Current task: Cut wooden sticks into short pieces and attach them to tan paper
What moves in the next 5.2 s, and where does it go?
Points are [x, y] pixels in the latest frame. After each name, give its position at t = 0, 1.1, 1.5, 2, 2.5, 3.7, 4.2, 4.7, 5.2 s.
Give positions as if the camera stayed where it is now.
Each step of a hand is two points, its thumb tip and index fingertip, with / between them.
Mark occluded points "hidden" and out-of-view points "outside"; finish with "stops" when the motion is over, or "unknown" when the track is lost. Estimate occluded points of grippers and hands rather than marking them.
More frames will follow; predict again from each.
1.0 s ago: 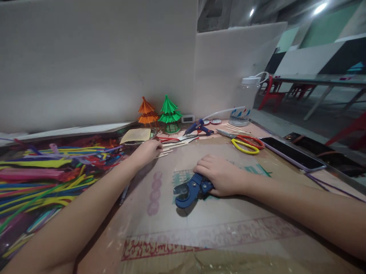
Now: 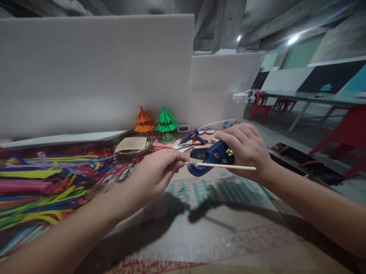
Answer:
blue cutter: [210, 157] [219, 179] [220, 180] [221, 172] [228, 149] [218, 166] [219, 180] stops
long wooden stick: [218, 165] [244, 217] [242, 216] [234, 179] [216, 140] [230, 184] [245, 217] [246, 218] [246, 221]
left hand: [180, 160]/[186, 166] [193, 184]/[204, 193] [193, 183]/[205, 191] [196, 188]/[200, 193] [182, 172]/[186, 169] [187, 170]/[192, 177] [190, 181]/[199, 193] stops
right hand: [217, 153]/[213, 139] [226, 155]/[220, 152] [224, 152]/[224, 151] [216, 157]/[217, 143] [227, 142]/[224, 132] [224, 152]/[219, 141] [224, 154]/[223, 151] [219, 159]/[222, 152] [221, 155]/[222, 153]

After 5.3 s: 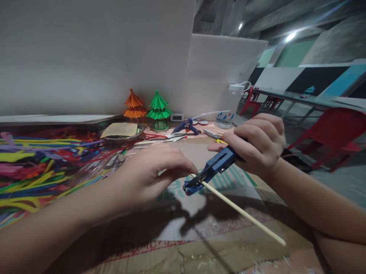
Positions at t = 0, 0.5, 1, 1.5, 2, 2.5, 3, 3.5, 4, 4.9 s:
blue cutter: [211, 169] [210, 170] [206, 176] [196, 167] [195, 167] [197, 166] [184, 181] [181, 182] [177, 183] [180, 180]
long wooden stick: [236, 207] [245, 210] [246, 179] [184, 171] [183, 171] [179, 170] hidden hidden hidden hidden
left hand: [182, 168]/[191, 181] [184, 170]/[192, 182] [184, 187]/[205, 151] [188, 191]/[213, 149] [186, 187]/[209, 150] [183, 178]/[201, 140] [153, 147]/[163, 145] [160, 142]/[164, 142] [203, 135]/[211, 128] [151, 145]/[149, 142]
right hand: [213, 144]/[216, 139] [215, 147]/[214, 143] [209, 163]/[204, 156] [192, 188]/[184, 172] [192, 185]/[186, 173] [191, 181]/[194, 175] [195, 177]/[186, 167] [192, 178]/[185, 168] stops

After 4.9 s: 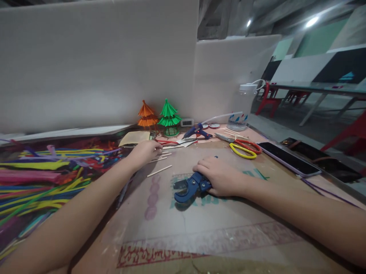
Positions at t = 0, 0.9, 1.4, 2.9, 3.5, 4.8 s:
blue cutter: [192, 187] [192, 187] [215, 145] [228, 173] [229, 174] [228, 181]
long wooden stick: hidden hidden [213, 131] [254, 210] [256, 212] [273, 226]
left hand: [163, 151]/[161, 149] [165, 148]/[163, 144] [180, 141]/[184, 145] [200, 178]/[207, 189] [199, 179]/[208, 190] [199, 187]/[205, 199]
right hand: [204, 187]/[195, 175] [205, 186]/[196, 173] [223, 148]/[215, 131] [229, 148]/[229, 141] [229, 147]/[229, 142] [224, 159]/[226, 152]

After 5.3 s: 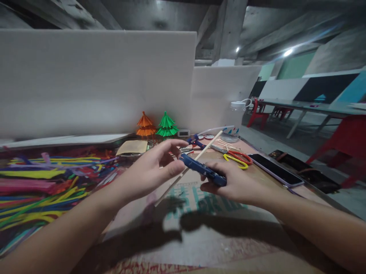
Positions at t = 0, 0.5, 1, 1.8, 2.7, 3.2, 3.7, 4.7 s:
blue cutter: [202, 170] [202, 165] [201, 168] [196, 175] [202, 171] [214, 171] [221, 180] [222, 181]
long wooden stick: [190, 166] [193, 155] [190, 163] [195, 160] [210, 163] [241, 202] [253, 225] [253, 222]
left hand: [188, 163]/[188, 147] [196, 167]/[190, 173] [189, 166]/[181, 152] [206, 183]/[202, 173] [208, 192]/[196, 163] [190, 180]/[202, 183] [194, 189]/[204, 193] [197, 189]/[205, 195]
right hand: [199, 188]/[202, 182] [199, 183]/[201, 177] [199, 186]/[201, 180] [200, 186]/[190, 168] [213, 168]/[208, 158] [222, 156]/[219, 147] [224, 155]/[227, 147] [222, 156]/[226, 146]

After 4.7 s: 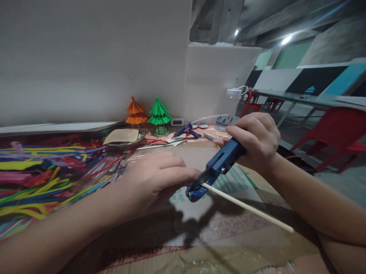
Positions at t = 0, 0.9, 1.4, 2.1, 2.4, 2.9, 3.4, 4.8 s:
blue cutter: [214, 167] [210, 165] [196, 149] [195, 149] [193, 155] [192, 158] [190, 159] [183, 192]
long wooden stick: [244, 205] [243, 187] [192, 137] [185, 140] [182, 148] [178, 155] [176, 162] hidden
left hand: [188, 177]/[197, 181] [184, 177]/[190, 186] [188, 153]/[186, 162] [186, 159]/[180, 154] [177, 164]/[190, 130] [176, 171]/[193, 144] [181, 172]/[196, 142] [227, 138]/[227, 134]
right hand: [216, 143]/[220, 132] [217, 143]/[216, 139] [205, 153]/[195, 143] [204, 154]/[192, 146] [203, 160]/[190, 151] [197, 167]/[191, 159] [192, 170]/[198, 169] [183, 191]/[173, 177]

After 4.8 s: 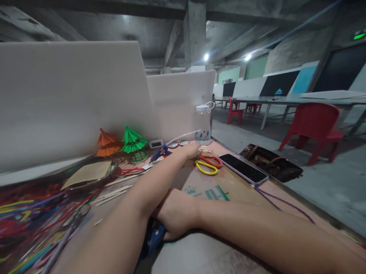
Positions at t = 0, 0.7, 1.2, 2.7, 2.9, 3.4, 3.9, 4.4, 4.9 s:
blue cutter: [153, 236] [141, 246] [145, 243] [161, 196] [164, 202] [169, 203] [168, 206] [168, 217] [169, 210]
long wooden stick: hidden hidden hidden [178, 233] [178, 258] [177, 265] outside outside outside
left hand: [205, 154]/[205, 149] [128, 181]/[133, 179] [130, 181]/[130, 174] [117, 222]/[131, 229] [119, 228]/[128, 242] [122, 233]/[134, 245] [122, 233]/[130, 250] [121, 245]/[134, 257] [122, 238]/[133, 250]
right hand: [154, 235]/[142, 217] [160, 229]/[149, 218] [159, 229]/[149, 217] [170, 170]/[164, 164] [171, 168]/[166, 165] [168, 175]/[170, 164] [169, 180]/[171, 168] [167, 187]/[170, 172] [166, 183]/[172, 165]

